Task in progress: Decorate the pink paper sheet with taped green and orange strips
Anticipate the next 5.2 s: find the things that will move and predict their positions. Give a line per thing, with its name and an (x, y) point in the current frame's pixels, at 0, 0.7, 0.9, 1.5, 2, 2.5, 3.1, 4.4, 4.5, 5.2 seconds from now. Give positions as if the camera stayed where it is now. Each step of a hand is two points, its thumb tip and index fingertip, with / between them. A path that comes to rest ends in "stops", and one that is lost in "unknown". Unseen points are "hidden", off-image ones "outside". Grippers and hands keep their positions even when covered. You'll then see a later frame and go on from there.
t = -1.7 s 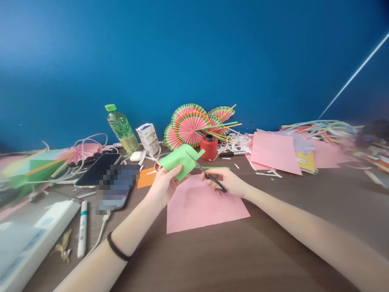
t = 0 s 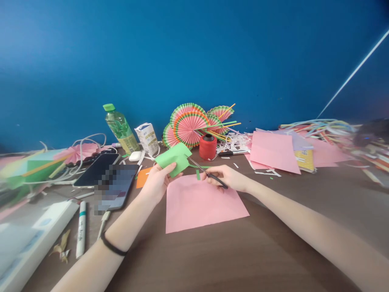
green paper sheet: (174, 158) (161, 159) (165, 162) stops
black-handled scissors: (208, 174) (234, 161) (238, 164) (241, 166) stops
pink paper sheet: (204, 201) (204, 201) (204, 201) (217, 222) (217, 221) (220, 221) (217, 219) stops
short green paper strip: (198, 174) (198, 174) (198, 174) (211, 189) (211, 190) (208, 184) (185, 179) (179, 180) stops
long green paper strip: (207, 167) (207, 167) (207, 167) (207, 167) (207, 167) (207, 167) (207, 166) (208, 179) (205, 178) (216, 179)
left hand: (177, 164)/(176, 158) (156, 165)/(144, 147) (177, 172)/(183, 165) (207, 223)/(212, 198) (196, 201)/(185, 186) (202, 200)/(213, 192) (197, 193)/(195, 182) (196, 195)/(192, 182) stops
right hand: (206, 182)/(204, 181) (233, 169)/(228, 161) (240, 174)/(235, 164) (242, 167)/(236, 165) (212, 187)/(219, 184) (213, 171)/(211, 172) (212, 170)/(209, 170) (208, 189)/(205, 181) (207, 188)/(203, 179) (203, 190)/(199, 185)

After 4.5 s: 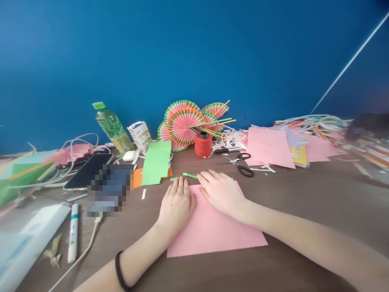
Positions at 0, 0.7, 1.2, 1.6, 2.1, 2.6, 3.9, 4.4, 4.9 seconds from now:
short green paper strip: (174, 179) (174, 179) (174, 179) (174, 179) (179, 179) stops
long green paper strip: (199, 177) (210, 178) stops
left hand: (191, 194)/(186, 180) (191, 194)/(186, 181) (191, 194)/(186, 181) (190, 194)/(187, 180) (167, 185)/(180, 174) (170, 186)/(184, 177) stops
right hand: (202, 187)/(198, 178) (198, 189)/(194, 183) (202, 185)/(197, 182) (202, 185)/(199, 184) (199, 187)/(192, 179) stops

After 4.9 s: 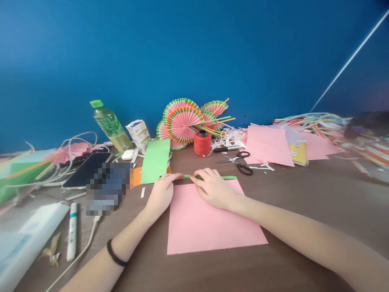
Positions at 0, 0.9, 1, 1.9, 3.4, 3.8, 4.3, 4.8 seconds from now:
green paper sheet: (156, 161) (156, 161) (156, 161) (156, 161) (155, 158) (154, 155) (156, 149) (154, 160)
white tape roll: hidden hidden hidden hidden hidden (163, 164) (162, 164) (186, 151)
left hand: (169, 185)/(184, 177) (169, 184)/(184, 176) (169, 184)/(183, 176) (168, 184)/(182, 177) (167, 174)/(172, 168) (159, 166)/(162, 165) (160, 158)/(160, 159) (176, 156)/(176, 158)
right hand: (197, 185)/(190, 178) (197, 186)/(189, 178) (198, 186)/(189, 178) (198, 186)/(190, 178) (197, 187)/(191, 175) (202, 177)/(196, 170) (204, 175)/(195, 169) (211, 160)/(205, 143)

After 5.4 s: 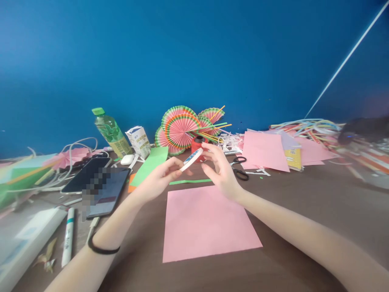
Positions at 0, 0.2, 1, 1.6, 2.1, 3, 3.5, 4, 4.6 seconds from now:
black-handled scissors: (235, 167) (235, 167) (235, 167) (235, 167) (235, 167) (235, 167) (233, 167) (241, 161) (226, 149)
white tape roll: (191, 160) (192, 160) (192, 167) (188, 167) (176, 168) (175, 176) (171, 170) stops
left hand: (184, 171)/(185, 172) (183, 173)/(185, 174) (183, 170)/(186, 173) (190, 177)/(195, 162) (185, 175)/(192, 174) (183, 173)/(183, 169) (175, 162)/(172, 160) (174, 163)/(174, 158) (174, 164)/(173, 155)
right hand: (204, 166)/(202, 145) (204, 164)/(202, 145) (203, 165)/(194, 154) (203, 165)/(196, 148) (198, 179)/(184, 164) (203, 158)/(207, 161) (246, 161)/(237, 160) (244, 160)/(233, 159) (231, 151)/(219, 146)

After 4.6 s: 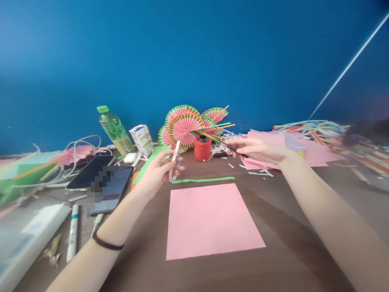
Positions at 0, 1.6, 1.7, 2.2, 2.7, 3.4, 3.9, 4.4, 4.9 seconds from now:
black-handled scissors: (231, 148) (219, 167) (223, 162) (251, 165) stops
white tape roll: (173, 169) (182, 174) (177, 171) (160, 167) stops
white tape piece: hidden (185, 147) (178, 143) (168, 158) (177, 163) (188, 179) (183, 176) (182, 179) (182, 180)
left hand: (178, 162)/(178, 153) (187, 169)/(187, 149) (183, 168)/(180, 146) (164, 174)/(173, 156) (170, 170)/(176, 166) (180, 174)/(183, 182) (177, 176)/(178, 180) stops
right hand: (236, 150)/(223, 145) (219, 174)/(208, 168) (223, 168)/(212, 162) (263, 167)/(249, 164) (231, 154)/(227, 156) (193, 178)/(197, 182) (188, 176)/(191, 179) stops

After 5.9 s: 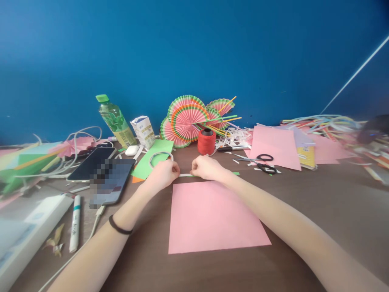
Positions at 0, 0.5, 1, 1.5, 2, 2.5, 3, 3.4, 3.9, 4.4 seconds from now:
green paper sheet: (153, 158) (153, 158) (153, 158) (153, 158) (153, 158) (153, 158) (153, 158) (153, 158) (152, 153) (157, 151)
white tape roll: (160, 160) (160, 160) (160, 160) (160, 160) (160, 160) (160, 160) (160, 160) (160, 160) (161, 160) (172, 159)
left hand: (178, 173)/(179, 176) (176, 173)/(179, 176) (176, 173)/(178, 176) (176, 173)/(179, 176) (176, 173)/(179, 175) (176, 173)/(179, 176) (175, 174)/(175, 174) (178, 171)/(176, 174) (165, 170)/(165, 164) (175, 157)/(174, 157)
right hand: (192, 174)/(194, 175) (192, 174)/(193, 174) (192, 174)/(193, 175) (192, 174)/(193, 174) (192, 174)/(194, 174) (197, 174)/(199, 173) (192, 175)/(199, 172) (192, 175)/(199, 172) (193, 167)/(198, 168) (190, 155)/(182, 146)

